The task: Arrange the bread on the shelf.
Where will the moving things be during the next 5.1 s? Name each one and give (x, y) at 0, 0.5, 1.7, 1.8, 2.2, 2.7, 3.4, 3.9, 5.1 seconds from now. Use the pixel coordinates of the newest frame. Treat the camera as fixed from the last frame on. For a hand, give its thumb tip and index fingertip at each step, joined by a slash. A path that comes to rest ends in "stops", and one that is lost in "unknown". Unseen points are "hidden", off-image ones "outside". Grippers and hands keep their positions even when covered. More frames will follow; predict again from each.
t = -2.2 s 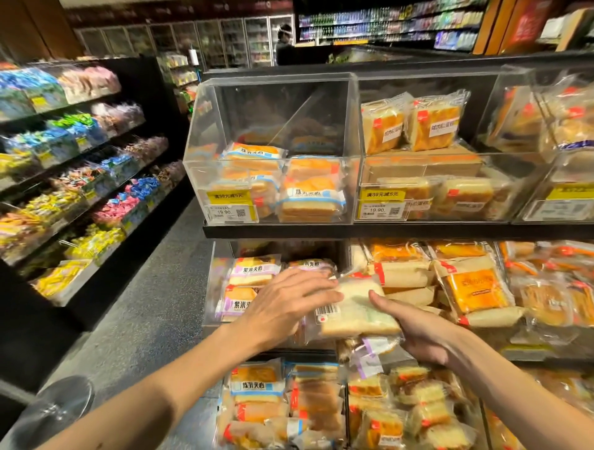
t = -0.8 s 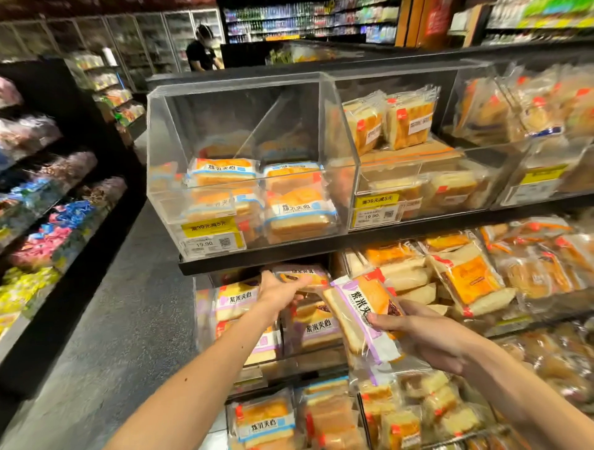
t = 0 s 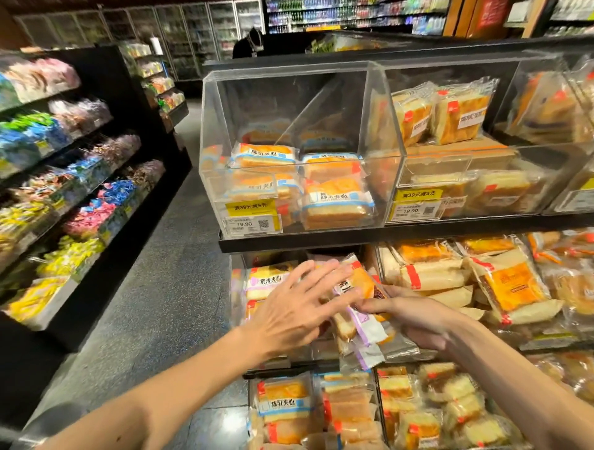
purple-label sandwich bread pack: (357, 302) (295, 309) (269, 324) stops
purple-label sandwich bread pack: (379, 351) (348, 308) (318, 305) (305, 307) (278, 279) (268, 267) (259, 285) stops
left hand: (315, 313)/(355, 284) (280, 316)/(299, 292) (307, 301)/(303, 279) (293, 301)/(283, 277) (281, 297)/(268, 284) (244, 286)/(253, 262) (141, 338)/(136, 317) unknown
right hand: (355, 307)/(344, 294) (338, 290)/(329, 300) (309, 309)/(298, 291) (305, 289)/(298, 293) (299, 284)/(309, 269) (279, 278)/(289, 263) (175, 354)/(184, 323) unknown

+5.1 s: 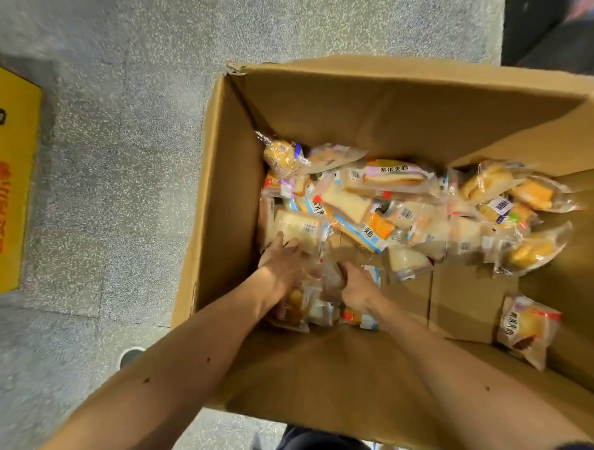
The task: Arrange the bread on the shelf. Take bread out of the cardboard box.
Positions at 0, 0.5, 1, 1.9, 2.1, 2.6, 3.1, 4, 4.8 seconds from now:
round brown bun in orange-striped wrapper: (295, 302) (319, 302) (351, 302) outside hidden hidden hidden hidden hidden
blue-label sandwich bread pack: hidden hidden (301, 313) outside hidden hidden hidden hidden hidden
blue-label sandwich bread pack: hidden hidden (402, 313) outside outside hidden hidden hidden hidden
blue-label sandwich bread pack: hidden hidden (447, 291) outside hidden hidden hidden hidden hidden

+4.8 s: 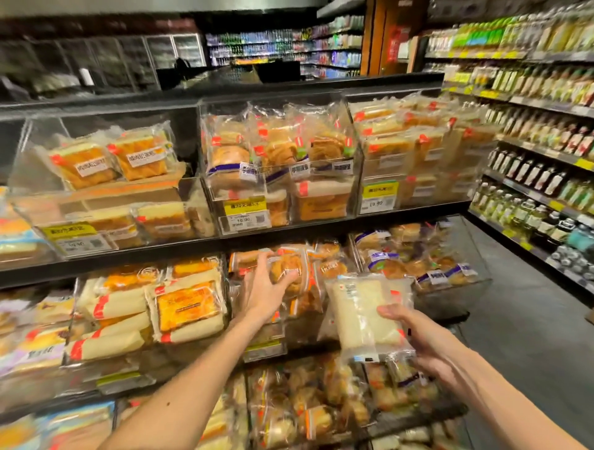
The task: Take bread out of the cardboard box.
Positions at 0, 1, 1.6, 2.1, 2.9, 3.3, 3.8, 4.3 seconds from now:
round brown bun in orange-striped wrapper: (290, 272) (303, 270) (299, 283) (299, 283) hidden hidden hidden hidden
blue-label sandwich bread pack: (366, 315) (369, 298) (261, 326) outside outside outside outside outside
blue-label sandwich bread pack: hidden hidden (269, 357) (28, 438) outside outside outside outside
blue-label sandwich bread pack: hidden hidden hidden (40, 381) outside outside outside outside
left hand: (296, 269)/(272, 253) (313, 291)/(322, 251) (224, 336)/(238, 309) outside outside outside (15, 209)/(19, 198) outside
right hand: (377, 314)/(368, 306) (378, 294)/(372, 290) (279, 322)/(270, 323) (32, 406)/(26, 404) outside outside outside/(1, 160) outside

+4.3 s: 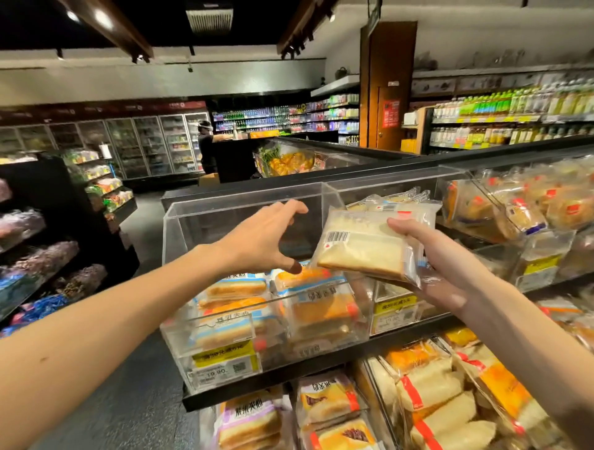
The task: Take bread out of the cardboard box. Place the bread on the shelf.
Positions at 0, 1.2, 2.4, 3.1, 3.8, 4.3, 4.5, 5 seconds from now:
blue-label sandwich bread pack: (367, 246) (299, 260) stops
blue-label sandwich bread pack: (404, 213) (371, 235) (252, 255) (237, 287) hidden hidden hidden hidden
left hand: (301, 272)/(306, 214) (288, 252)/(292, 242) (230, 245)/(225, 232) (205, 285)/(212, 280) unknown
right hand: (384, 224)/(377, 227) (362, 234)/(360, 225) (262, 283)/(276, 247) (251, 304)/(259, 295) unknown

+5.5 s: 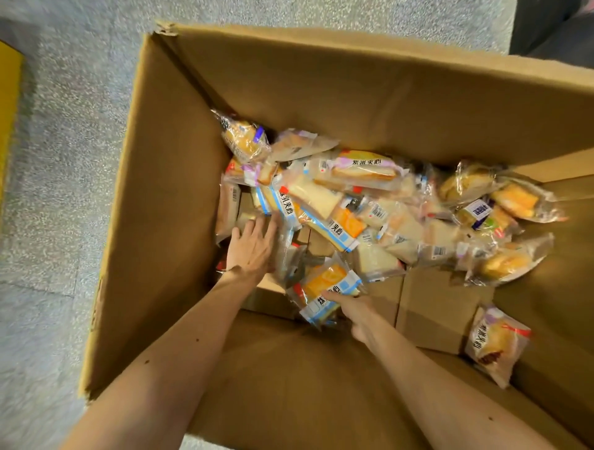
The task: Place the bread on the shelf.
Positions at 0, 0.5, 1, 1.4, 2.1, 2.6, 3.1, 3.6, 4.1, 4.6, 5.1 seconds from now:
blue-label sandwich bread pack: (274, 264) (277, 283) (284, 299) (359, 338) hidden hidden hidden hidden hidden hidden hidden
blue-label sandwich bread pack: (258, 232) (268, 261) (322, 279) (399, 305) hidden hidden hidden hidden hidden hidden hidden
blue-label sandwich bread pack: (325, 289) (351, 298) (397, 317) (518, 383) hidden hidden hidden hidden hidden hidden hidden
left hand: (274, 263)/(272, 209) (262, 291)/(278, 252) (278, 291)/(284, 278) (375, 348)/(353, 299) unknown
right hand: (318, 297)/(326, 296) (346, 301)/(346, 293) (396, 325)/(393, 310) (507, 393)/(507, 367) unknown

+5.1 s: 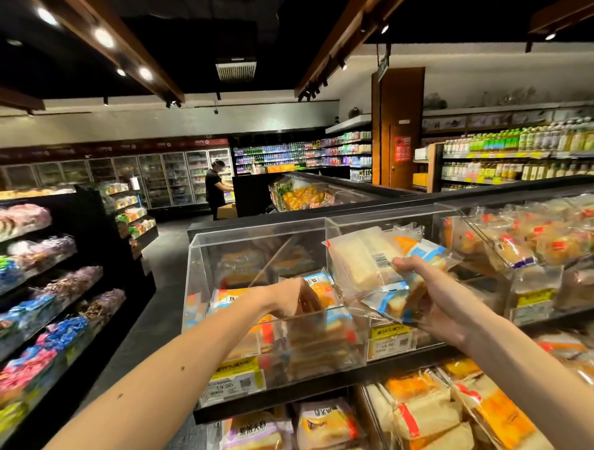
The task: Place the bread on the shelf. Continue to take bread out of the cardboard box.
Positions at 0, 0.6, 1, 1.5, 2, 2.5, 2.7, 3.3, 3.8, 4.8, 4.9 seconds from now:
blue-label sandwich bread pack: (316, 302) (314, 320) stops
blue-label sandwich bread pack: (364, 261) (316, 271) (254, 269) (248, 285) (245, 293) (226, 304) (226, 304) (226, 304) (226, 304) hidden hidden
blue-label sandwich bread pack: (418, 251) (343, 247) (333, 266) (326, 272) (317, 275) (282, 272) (245, 258) (228, 315) (234, 317) stops
blue-label sandwich bread pack: (394, 302) (340, 298) hidden hidden hidden (310, 239) (314, 256) (314, 262) (299, 266) (251, 278) (249, 278)
left hand: (292, 311)/(316, 314) (278, 279)/(308, 254) (243, 273)/(251, 255) (235, 279)/(248, 258) (251, 284)/(256, 272) (285, 262)/(272, 260) (251, 255)/(242, 245) (238, 310)/(240, 308) (252, 256)/(252, 241) (243, 285)/(234, 271) (231, 284)/(229, 274)
right hand: (388, 263)/(386, 267) (340, 242)/(323, 271) (340, 243)/(329, 259) (332, 247)/(320, 261) (322, 248)/(312, 262) (284, 243)/(284, 244) (306, 244)/(306, 246) (311, 256)/(307, 258) (294, 260)/(290, 261) (258, 277)/(264, 274) (256, 277)/(260, 277)

